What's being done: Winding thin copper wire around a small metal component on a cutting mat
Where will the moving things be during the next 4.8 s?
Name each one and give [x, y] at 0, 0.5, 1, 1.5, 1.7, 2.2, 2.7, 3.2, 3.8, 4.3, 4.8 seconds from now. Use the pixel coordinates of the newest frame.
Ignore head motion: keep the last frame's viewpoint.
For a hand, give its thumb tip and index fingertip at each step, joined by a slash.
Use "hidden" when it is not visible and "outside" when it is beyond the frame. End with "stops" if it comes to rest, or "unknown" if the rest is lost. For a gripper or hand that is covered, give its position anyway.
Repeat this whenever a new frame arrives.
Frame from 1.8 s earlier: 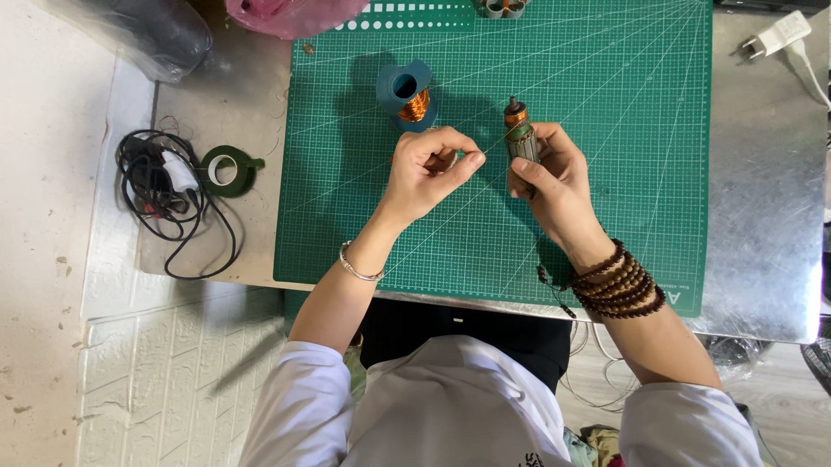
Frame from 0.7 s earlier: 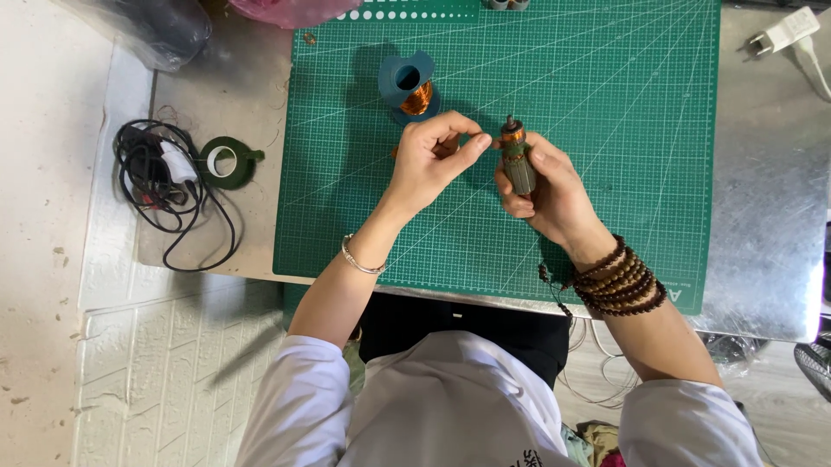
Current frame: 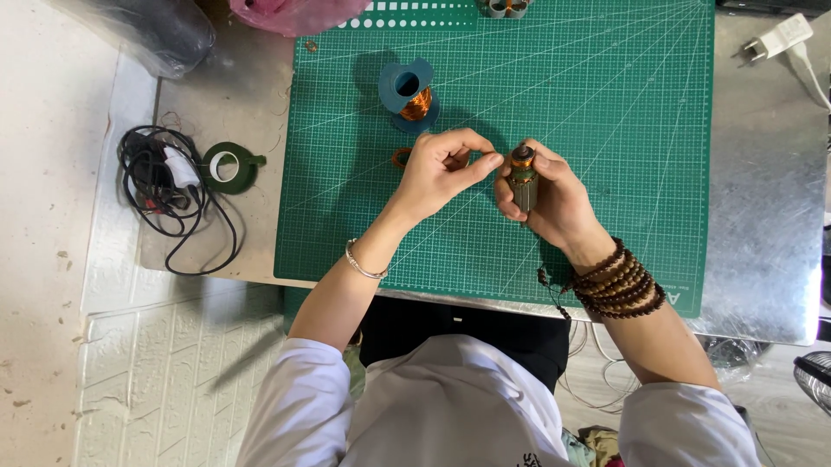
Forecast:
small metal motor armature: [523, 179] [519, 180] [517, 172] [511, 172] [513, 171] [516, 178] [516, 183] [516, 188] [518, 195] [512, 180] [518, 179]
thin copper wire strand: [504, 157] [502, 155] [498, 151] [497, 152] [499, 151] [501, 157] [502, 159] [505, 164] [508, 177] [509, 161] [511, 164]
left hand: [498, 159]/[497, 157] [497, 158]/[495, 154] [493, 153]/[492, 151] [494, 155]/[493, 151] [494, 156]/[493, 152] [498, 158]/[498, 154] [504, 159]/[515, 145] [508, 169]/[519, 154] [511, 177]/[529, 166] [510, 163]/[522, 144] [509, 170]/[514, 143]
right hand: [537, 159]/[507, 169] [531, 167]/[502, 170] [513, 177]/[516, 157] [516, 165]/[495, 160] [520, 163]/[497, 159] [526, 160]/[491, 161] [530, 165]/[492, 177] [529, 167]/[490, 185] [533, 171]/[492, 196] [521, 167]/[486, 152] [524, 162]/[489, 150]

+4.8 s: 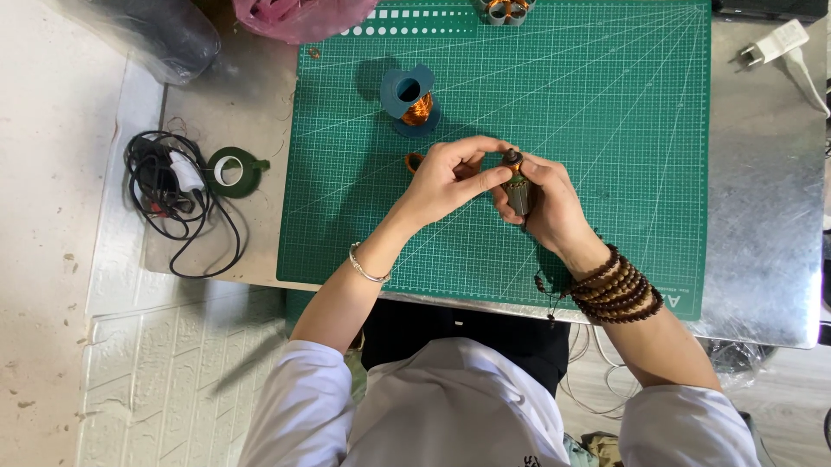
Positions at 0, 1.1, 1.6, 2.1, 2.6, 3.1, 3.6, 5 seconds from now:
left hand: [508, 174]/[512, 149] [510, 182]/[518, 160] [513, 172]/[517, 157] [508, 167]/[508, 153] [505, 166]/[511, 156] [508, 172]/[522, 165] [504, 166]/[514, 158] [505, 174]/[506, 173]
right hand: [523, 167]/[488, 156] [522, 181]/[484, 169] [515, 172]/[478, 174] [517, 165]/[493, 176] [523, 166]/[487, 168] [528, 174]/[489, 189] [527, 170]/[483, 178] [537, 160]/[499, 176]

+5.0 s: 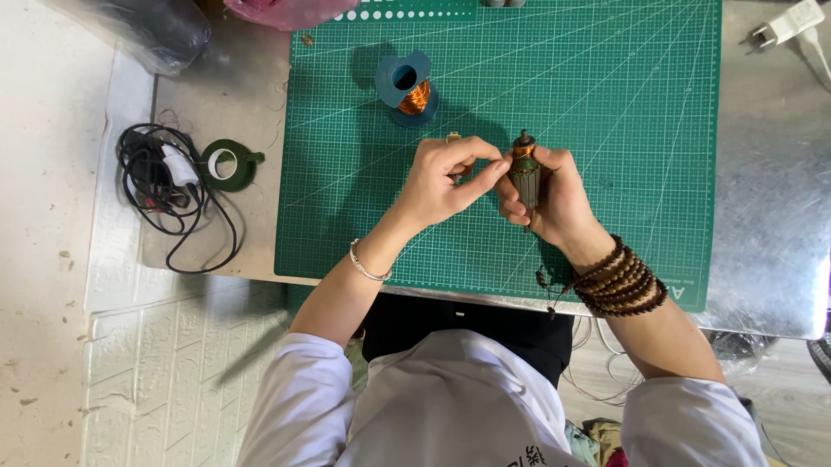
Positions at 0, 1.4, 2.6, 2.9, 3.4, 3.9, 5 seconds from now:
small metal motor armature: [526, 173] [520, 195] [517, 194] [515, 184] stops
thin copper wire strand: [510, 160] [504, 175] [502, 171] [501, 159] [512, 163] stops
left hand: [505, 163]/[506, 162] [506, 175]/[523, 164] [503, 173]/[530, 152] [503, 160]/[524, 138] [509, 167]/[517, 143] [512, 165]/[520, 146] [507, 167]/[513, 154]
right hand: [539, 147]/[500, 164] [535, 161]/[495, 209] [532, 160]/[486, 205] [525, 163]/[486, 176] [529, 162]/[499, 167] [531, 161]/[497, 169] [521, 170]/[492, 182]

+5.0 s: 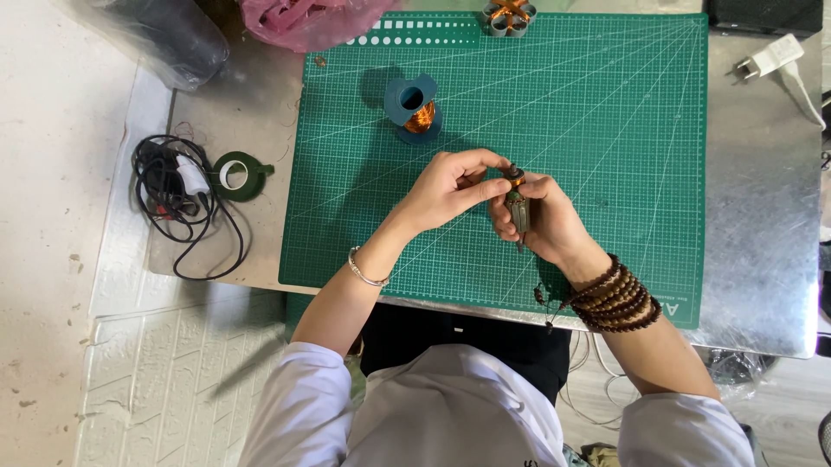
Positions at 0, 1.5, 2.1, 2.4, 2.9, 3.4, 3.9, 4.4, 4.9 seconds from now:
small metal motor armature: [517, 202] [506, 189] [515, 190] [517, 194] [518, 196] [518, 198] [520, 199] [518, 204] [508, 206]
right hand: [520, 188]/[492, 199] [512, 178]/[494, 184] [522, 180]/[501, 186] [523, 181]/[492, 172] [524, 180]/[492, 179] [517, 187]/[493, 190] [514, 189]/[494, 199] [515, 189]/[490, 207] [509, 186]/[479, 204]

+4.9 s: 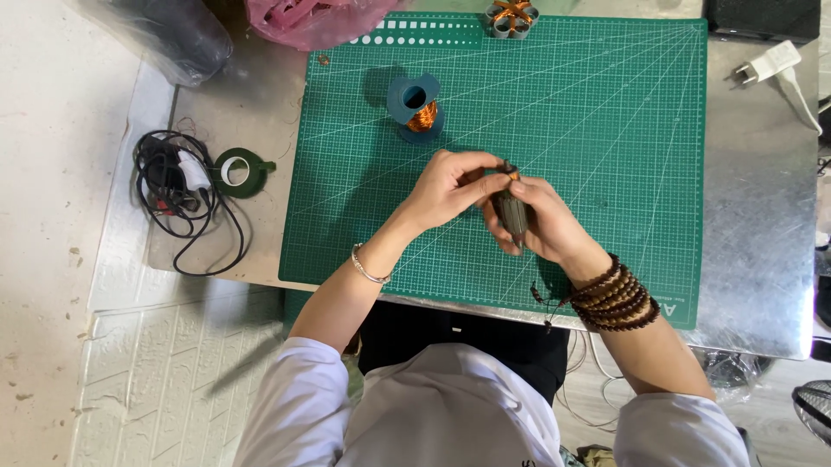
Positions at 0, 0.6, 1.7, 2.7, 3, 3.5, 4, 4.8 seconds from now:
small metal motor armature: [510, 204] [511, 178] [516, 183] [518, 179] [518, 183] [523, 188] [527, 200] [525, 198]
thin copper wire strand: [508, 176] [507, 160] [502, 160] [502, 166] [500, 168] [507, 172] [513, 182] [512, 180]
left hand: [510, 179]/[517, 177] [507, 161]/[506, 160] [503, 158]/[510, 159] [496, 171]/[495, 179] [495, 173]/[495, 182] [502, 174]/[501, 182] [508, 185]/[506, 190] [507, 185]/[505, 187]
right hand: [511, 184]/[481, 202] [495, 188]/[492, 176] [508, 180]/[498, 182] [515, 179]/[501, 168] [517, 182]/[500, 173] [529, 179]/[505, 182] [536, 185]/[508, 193] [533, 188]/[506, 195]

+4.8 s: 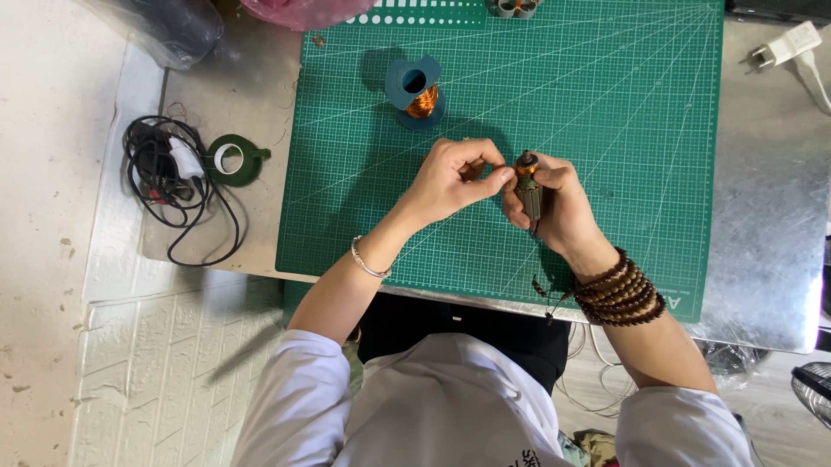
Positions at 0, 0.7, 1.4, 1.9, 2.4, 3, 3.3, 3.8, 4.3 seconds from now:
small metal motor armature: [528, 188] [529, 188] [529, 191] [528, 196] [527, 205] [514, 183] [516, 178] stops
thin copper wire strand: [515, 170] [515, 170] [516, 172] [515, 178] [513, 187] [509, 158] stops
left hand: [510, 175]/[508, 178] [511, 174]/[508, 177] [510, 174]/[513, 167] [514, 179]/[529, 156] [516, 190]/[537, 176] [508, 160]/[521, 153] [509, 157]/[517, 144] [509, 155]/[517, 148] [512, 158]/[517, 154]
right hand: [536, 178]/[508, 185] [536, 177]/[508, 185] [539, 179]/[509, 190] [542, 181]/[504, 202] [543, 187]/[504, 216] [523, 175]/[491, 160] [519, 164]/[502, 168] [521, 164]/[504, 173] [526, 166]/[499, 167]

